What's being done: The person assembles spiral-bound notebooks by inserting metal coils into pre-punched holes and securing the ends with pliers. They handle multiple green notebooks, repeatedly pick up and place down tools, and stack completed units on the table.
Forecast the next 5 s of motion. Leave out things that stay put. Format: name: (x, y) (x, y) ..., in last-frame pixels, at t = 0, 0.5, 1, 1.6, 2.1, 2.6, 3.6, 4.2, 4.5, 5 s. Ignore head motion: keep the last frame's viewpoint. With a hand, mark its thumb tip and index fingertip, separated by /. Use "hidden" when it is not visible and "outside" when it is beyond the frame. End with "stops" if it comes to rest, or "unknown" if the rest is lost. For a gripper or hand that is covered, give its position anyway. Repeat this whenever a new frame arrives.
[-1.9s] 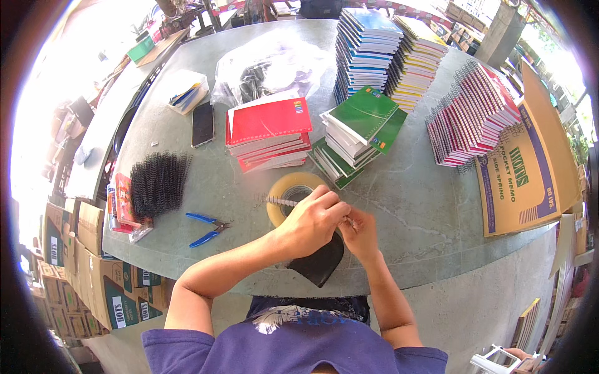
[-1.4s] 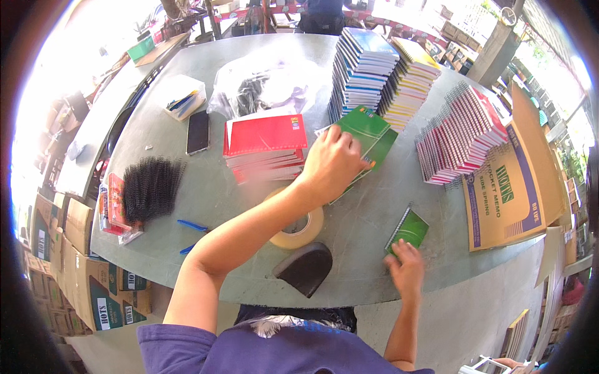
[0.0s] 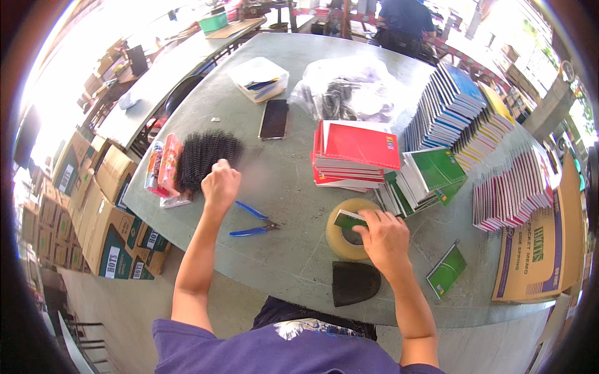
green spiral notebook: (360, 223) (363, 224) (364, 225) (366, 227) (364, 224) (361, 220) (355, 252) (361, 226) (359, 229) (360, 234)
black rubber pad: (355, 283) (355, 283) (355, 283) (355, 283) (357, 290) (314, 291) (308, 289) (312, 290) (328, 241) (340, 228)
black spiral coil: hidden (313, 239) (320, 224) (327, 215) (320, 207) (328, 189) (331, 241) (320, 197) (335, 212) (341, 217)
left hand: (231, 170)/(225, 169) (323, 228)/(327, 209) (333, 218)/(333, 219) (327, 219)/(325, 211) (358, 290)/(370, 277) (320, 278)/(326, 263) (332, 232)/(332, 227) (326, 266)/(320, 250) (319, 242)/(331, 220) (325, 222)/(334, 212)
right hand: (359, 227)/(363, 215) (354, 221)/(352, 211) (359, 225)/(351, 213) (345, 222)/(348, 211) (364, 226)/(367, 215) (369, 227)/(371, 213) (357, 253)/(359, 240) (362, 229)/(364, 217) (370, 233)/(369, 219) (373, 238)/(368, 226)

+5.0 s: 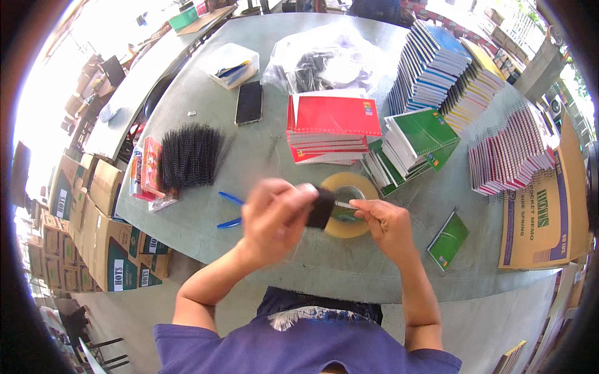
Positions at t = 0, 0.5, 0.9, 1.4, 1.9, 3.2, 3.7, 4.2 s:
green spiral notebook: (344, 211) (368, 212) (362, 208) (361, 210) (368, 199) (372, 211) (404, 210) (420, 211)
black rubber pad: (315, 209) (330, 205) (319, 259) (319, 259) (319, 259) (330, 208) (358, 206) (369, 205)
black spiral coil: (325, 196) (338, 201) (347, 205) (337, 198) (325, 192) (361, 201) (398, 205) hidden
left hand: (303, 203)/(309, 192) (313, 194)/(312, 179) (326, 209)/(327, 199) (308, 206)/(306, 191) (304, 198)/(306, 183) (314, 200)/(322, 187) (342, 197)/(352, 181) (366, 206)/(376, 191)
right hand: (360, 213)/(353, 201) (358, 214)/(354, 201) (361, 209)/(357, 199) (367, 215)/(371, 198) (365, 206)/(365, 196) (372, 203)/(369, 200) (396, 204)/(381, 199) (403, 208)/(376, 201)

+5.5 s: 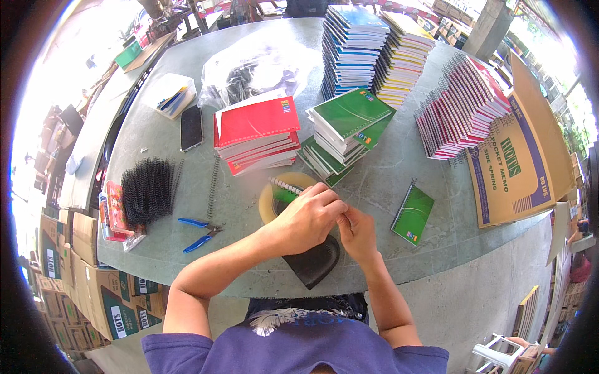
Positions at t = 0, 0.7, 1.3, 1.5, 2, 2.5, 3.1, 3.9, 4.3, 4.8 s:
green spiral notebook: (307, 199) (365, 208) (416, 217) (406, 197) stops
green spiral notebook: (351, 113) (351, 113) (351, 113) (351, 113) (351, 113) (348, 121) (344, 119) (271, 199) (280, 193) (279, 197)
black spiral coil: (292, 189) (367, 201) (404, 208) (395, 189) stops
black spiral coil: (213, 187) (213, 187) (213, 187) (213, 187) (213, 187) (213, 187) (201, 186) (215, 198) (228, 210) (232, 236)
left hand: (335, 221)/(342, 211) (346, 235)/(349, 212) (338, 227)/(345, 205) (326, 221)/(333, 201) (281, 206)/(283, 196) (258, 216)/(257, 205) (207, 192)/(198, 196) (232, 219)/(222, 185) (241, 210)/(238, 199) (247, 198)/(252, 213)
right hand: (337, 217)/(332, 205) (371, 207)/(366, 205) (419, 219)/(431, 216) (409, 233)/(421, 220) (395, 171)/(397, 157) (351, 147)/(347, 132) (354, 135)/(351, 129) (264, 199)/(265, 187) (266, 193)/(266, 186) (268, 201)/(259, 193)

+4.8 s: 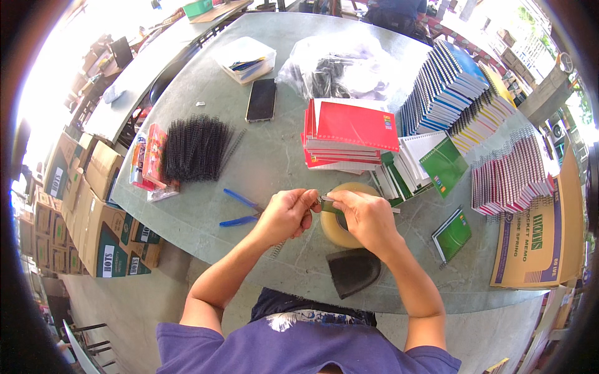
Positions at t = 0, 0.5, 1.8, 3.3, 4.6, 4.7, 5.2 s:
green spiral notebook: (354, 206) (350, 207) (354, 194) (366, 208) (354, 207) (350, 206) (363, 206)
black rubber pad: (353, 271) (353, 271) (313, 203) (335, 263) (337, 262) (339, 268) (351, 232)
black spiral coil: (292, 229) (312, 194) (320, 173) (350, 205) (310, 194) (315, 193) (342, 191)
left hand: (317, 195)/(314, 210) (313, 206)/(308, 192) (298, 199)/(312, 177) (342, 211)/(345, 198) (333, 259)/(340, 234) (327, 256)/(340, 233) (334, 223)/(352, 213)
right hand: (339, 204)/(332, 193) (333, 200)/(334, 188) (374, 194)/(373, 182) (368, 215)/(365, 201) (365, 207)/(361, 201) (363, 204)/(359, 199) (366, 210)/(365, 198)

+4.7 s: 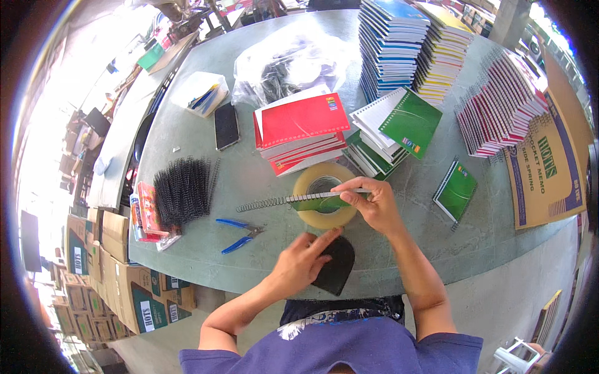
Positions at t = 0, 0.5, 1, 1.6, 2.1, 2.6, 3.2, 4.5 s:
green spiral notebook: (326, 200) (341, 196) (350, 199) (338, 196) (347, 203) (343, 201) (337, 207) (344, 204)
black rubber pad: (333, 265) (328, 228) (334, 217) (351, 261) stops
black spiral coil: (283, 200) (307, 190) (313, 188) (320, 187) (305, 206) (302, 205) (328, 204) (346, 197)
left hand: (325, 254)/(329, 229) (317, 222)/(329, 207) (326, 214)/(336, 198) (350, 250)/(346, 238) (338, 209)/(340, 195) (340, 211)/(336, 198) (324, 211)/(322, 195) (341, 208)/(346, 187)
right hand: (341, 194)/(337, 190) (345, 199)/(341, 187) (352, 208)/(341, 193) (355, 203)/(349, 185) (358, 206)/(350, 191) (349, 207)/(343, 195) (342, 206)/(342, 195) (353, 205)/(349, 199)

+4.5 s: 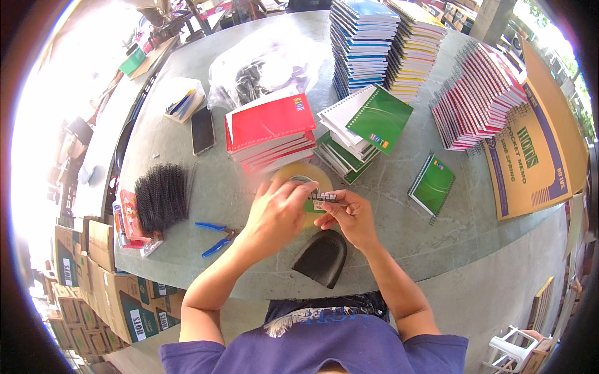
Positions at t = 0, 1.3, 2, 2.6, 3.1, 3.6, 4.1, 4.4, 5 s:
green spiral notebook: (311, 203) (300, 209) (370, 233) (433, 179) stops
green unbound notebook with loose pages: (374, 119) (374, 119) (374, 119) (374, 119) (372, 117) (374, 180) (300, 196) (287, 202) (291, 200)
black spiral coil: (313, 196) (272, 206) (367, 227) (419, 173) (422, 168) stops
left hand: (311, 207)/(314, 186) (326, 215)/(328, 205) (347, 229)/(359, 217) (345, 226)/(359, 208) (340, 224)/(345, 214) (342, 192)/(351, 178) (284, 203)/(278, 186) (281, 207)/(271, 193) (279, 211)/(273, 197)
right hand: (323, 204)/(320, 198) (325, 212)/(323, 206) (382, 225)/(392, 200) (410, 201)/(426, 185) (361, 154)/(362, 123) (400, 193)/(404, 170) (316, 196)/(317, 178) (301, 201)/(307, 169) (331, 201)/(332, 193)

